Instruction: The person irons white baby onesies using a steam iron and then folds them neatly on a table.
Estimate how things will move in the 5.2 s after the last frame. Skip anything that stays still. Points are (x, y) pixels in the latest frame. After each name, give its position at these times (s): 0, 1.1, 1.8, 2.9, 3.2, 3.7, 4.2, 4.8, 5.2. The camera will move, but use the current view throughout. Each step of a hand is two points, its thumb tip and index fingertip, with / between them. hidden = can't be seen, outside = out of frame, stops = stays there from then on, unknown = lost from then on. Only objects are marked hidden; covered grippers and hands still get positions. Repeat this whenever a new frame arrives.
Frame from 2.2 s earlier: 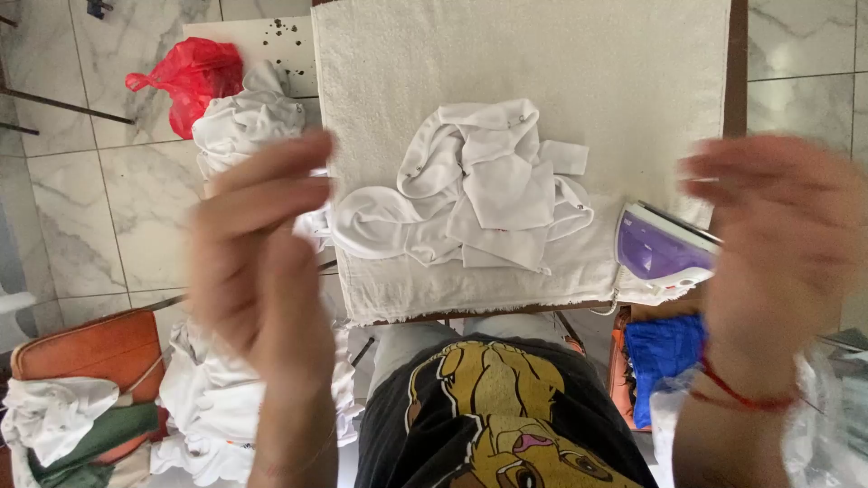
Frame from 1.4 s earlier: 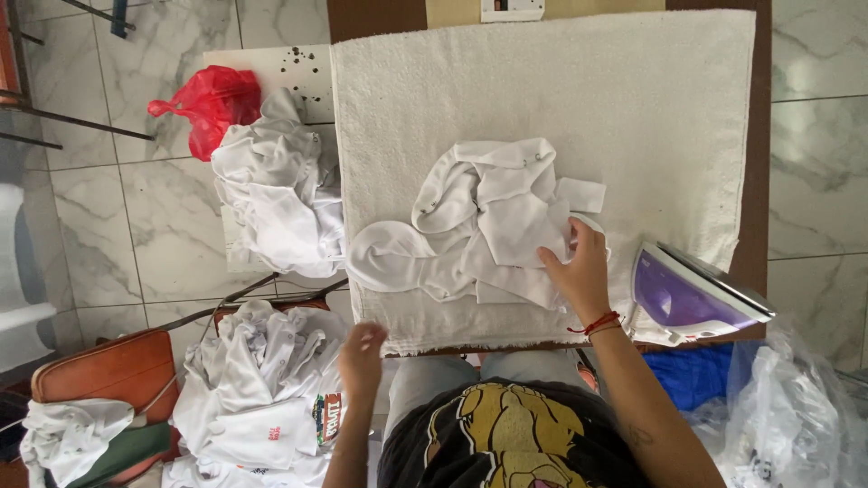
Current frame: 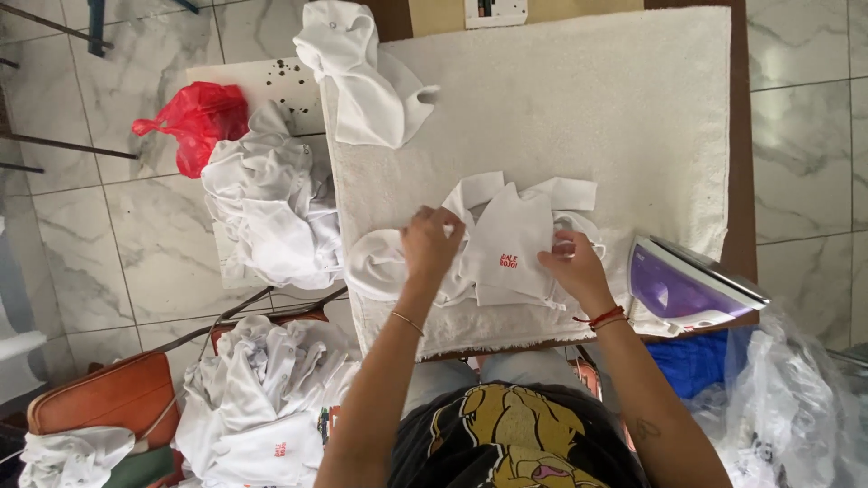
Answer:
white onesie with orange teddy bear print: (414, 260) (481, 245) (469, 233) (492, 233) (493, 253) (498, 250) (521, 260) (488, 230) (524, 235)
white onesie with red lettering: (513, 244) (415, 128) (352, 104) stops
purple and white steam iron: (689, 285) (689, 285) (689, 285) (689, 285) (689, 285) (684, 286) (609, 300) (515, 275) (503, 279)
left hand: (457, 225)/(452, 225) (417, 139)/(401, 135) (402, 217)/(386, 214) (487, 297)/(482, 286) (504, 359)/(514, 338) (555, 212)/(570, 201) (571, 219)/(597, 214) (467, 188)/(458, 176) (541, 192)/(534, 178)
right hand: (533, 254)/(559, 237) (553, 241)/(566, 209) (570, 187)/(572, 188) (632, 189)/(647, 183) (596, 282)/(590, 276) (648, 319)/(670, 322) (611, 320)/(610, 326) (518, 273)/(510, 292) (500, 274)/(495, 290)

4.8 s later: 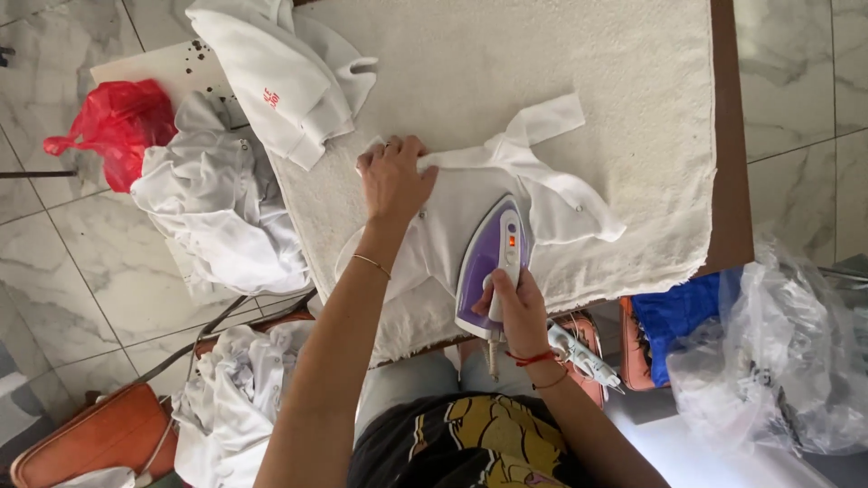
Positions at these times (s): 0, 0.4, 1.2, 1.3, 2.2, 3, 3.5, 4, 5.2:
white onesie with orange teddy bear print: (461, 210) (501, 211) (444, 212) (434, 206) (469, 192) (474, 205) (471, 204) (489, 220) (480, 215)
purple and white steam iron: (494, 268) (482, 274) (486, 221) (475, 200) (475, 253) (454, 261) (497, 285) (677, 238) (674, 233)
left hand: (430, 169)/(417, 156) (514, 161)/(505, 145) (415, 178)/(388, 166) (408, 170)/(383, 168) (404, 164)/(381, 169) (372, 284)/(362, 275) (377, 267)/(354, 262) (482, 275)/(495, 257) (433, 182)/(434, 182)
right hand: (497, 265)/(491, 286) (478, 268)/(475, 285) (489, 217)/(488, 233) (475, 198)/(475, 216) (460, 259)/(484, 250) (443, 267)/(457, 276) (484, 284)/(504, 280) (693, 229)/(692, 256) (523, 186)/(525, 178)

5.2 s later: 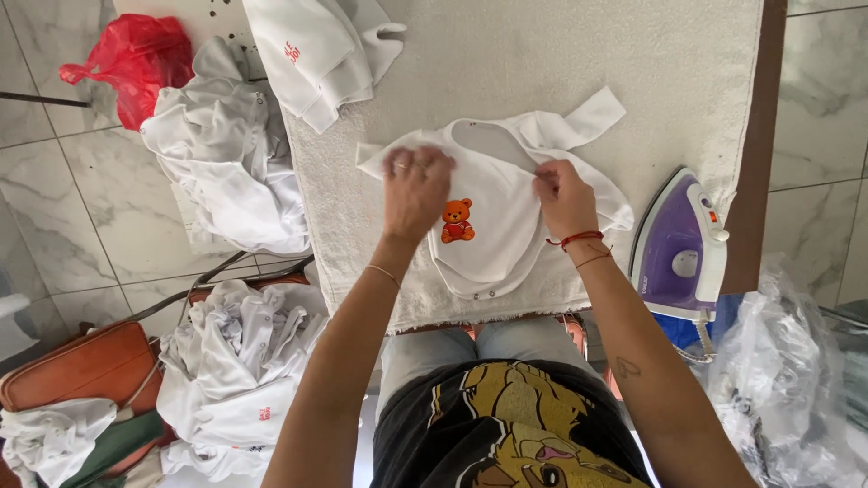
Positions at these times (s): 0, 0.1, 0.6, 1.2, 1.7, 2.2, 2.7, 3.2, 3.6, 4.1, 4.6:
white onesie with orange teddy bear print: (488, 203) (494, 205) (475, 289) (442, 205) (432, 205) (436, 127) (456, 135) (454, 134) (448, 138) stops
clear plastic spray bottle: hidden hidden hidden hidden hidden hidden hidden hidden outside (629, 232) (587, 326)
left hand: (445, 162)/(446, 164) (465, 171)/(474, 166) (406, 342)/(393, 327) (487, 133)/(475, 137) (486, 130)/(473, 136) (493, 75)/(477, 64) (448, 210)/(453, 208) (493, 253)/(514, 237) (484, 289)/(500, 266) (438, 249)/(436, 254) (439, 277)/(435, 272)
right hand: (536, 181)/(539, 172) (530, 184)/(537, 177) (550, 359)/(539, 362) (569, 194)/(575, 186) (684, 231)/(723, 221) (623, 126)/(629, 113) (555, 240)/(543, 231) (658, 140)/(678, 122) outside (606, 222)/(618, 192) (553, 303)/(540, 291)

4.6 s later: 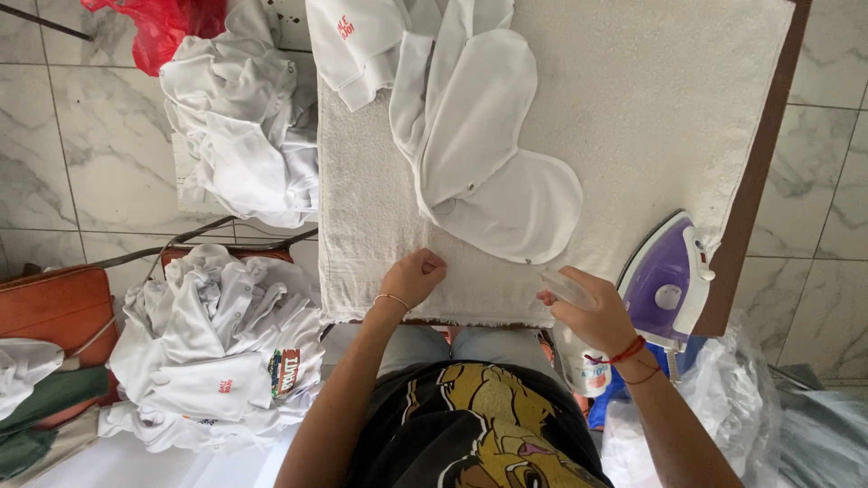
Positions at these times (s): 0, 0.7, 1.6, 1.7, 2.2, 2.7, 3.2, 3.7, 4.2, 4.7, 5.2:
purple and white steam iron: (666, 281) (666, 281) (523, 209) (520, 211) (516, 243) (511, 241) (534, 210) (498, 233) (592, 219) (587, 219) (562, 200)
clear plastic spray bottle: (580, 339) (674, 190) (678, 175) stops
left hand: (444, 272)/(440, 267) (458, 235)/(451, 242) (499, 266)/(501, 271) (496, 268)/(500, 272) (450, 224)/(427, 238) (425, 229)/(415, 235) (422, 231)/(411, 233) (428, 226)/(418, 233) (432, 224)/(419, 232) (445, 238)/(435, 237) (445, 241)/(434, 240)
right hand: (557, 310)/(546, 297) (675, 223)/(738, 178) (517, 237)/(553, 228) (515, 235)/(549, 221) (513, 270)/(541, 248) (512, 272)/(532, 243) (523, 230)/(557, 213) (480, 258)/(515, 250) (583, 207)/(595, 234) (578, 207)/(575, 246) (556, 175)/(547, 213)

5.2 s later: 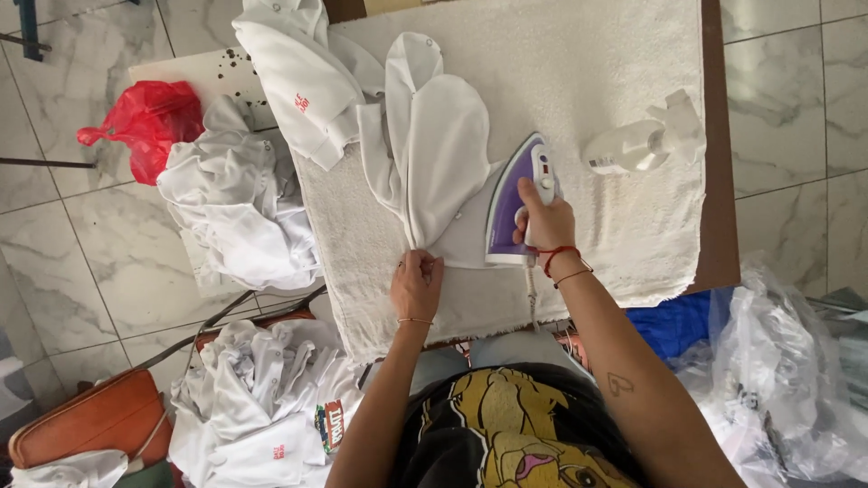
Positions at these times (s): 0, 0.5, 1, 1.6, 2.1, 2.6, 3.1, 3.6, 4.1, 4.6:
white onesie with orange teddy bear print: (445, 163) (447, 155) (453, 163) (448, 168) (447, 169) (450, 163) (451, 175) (427, 309) (426, 347) (454, 317)
purple and white steam iron: (523, 201) (512, 217) (558, 248) (556, 238) (526, 267) (499, 256) (615, 268) (624, 383) stops
left hand: (439, 261)/(429, 263) (422, 249)/(413, 251) (430, 255)/(420, 258) (437, 264)/(425, 267) (430, 262)/(424, 268) (422, 265)/(417, 268) (440, 262)/(426, 265) (422, 344)/(428, 335) (344, 393)/(342, 380) (338, 347)/(337, 343)
right hand: (518, 178)/(520, 214) (504, 190)/(504, 238) (565, 220)/(553, 259) (534, 232)/(563, 235) (529, 286)/(544, 255) (491, 263)/(513, 238) (600, 254)/(651, 237) (412, 312)/(393, 284) (505, 272)/(496, 276) (575, 251)/(565, 241)

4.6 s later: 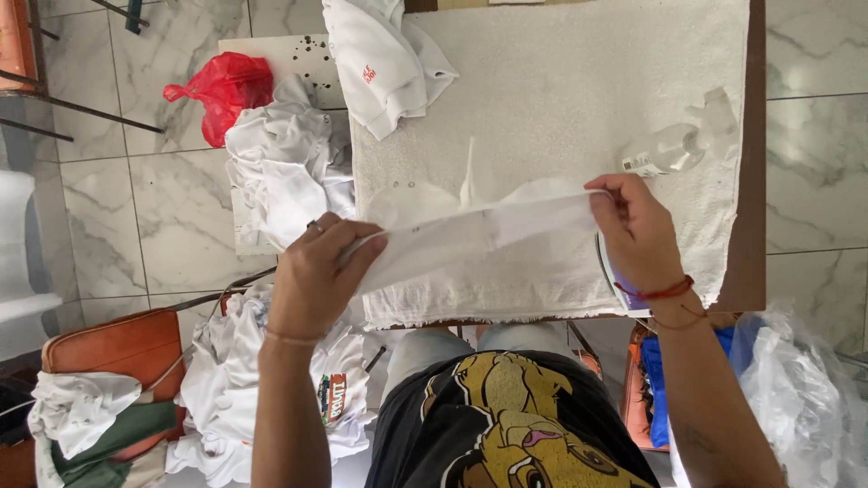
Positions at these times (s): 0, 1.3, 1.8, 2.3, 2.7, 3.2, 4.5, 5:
white onesie with orange teddy bear print: (481, 237) (451, 192) (476, 244) (459, 216) (451, 218) (448, 218) (447, 230) (442, 233)
left hand: (379, 236)/(378, 236) (379, 246)/(383, 246) (422, 170)/(404, 158) (427, 206)/(424, 206) (499, 275)/(507, 267) (440, 233)/(449, 225) (419, 239)/(413, 240) (418, 235)/(416, 220)
right hand: (599, 198)/(590, 191) (542, 258)/(544, 256) (636, 200)/(640, 198) (549, 184)/(541, 170) (519, 185)/(527, 182) (471, 215)/(463, 205) (437, 227)/(442, 226) (430, 216)/(434, 218)

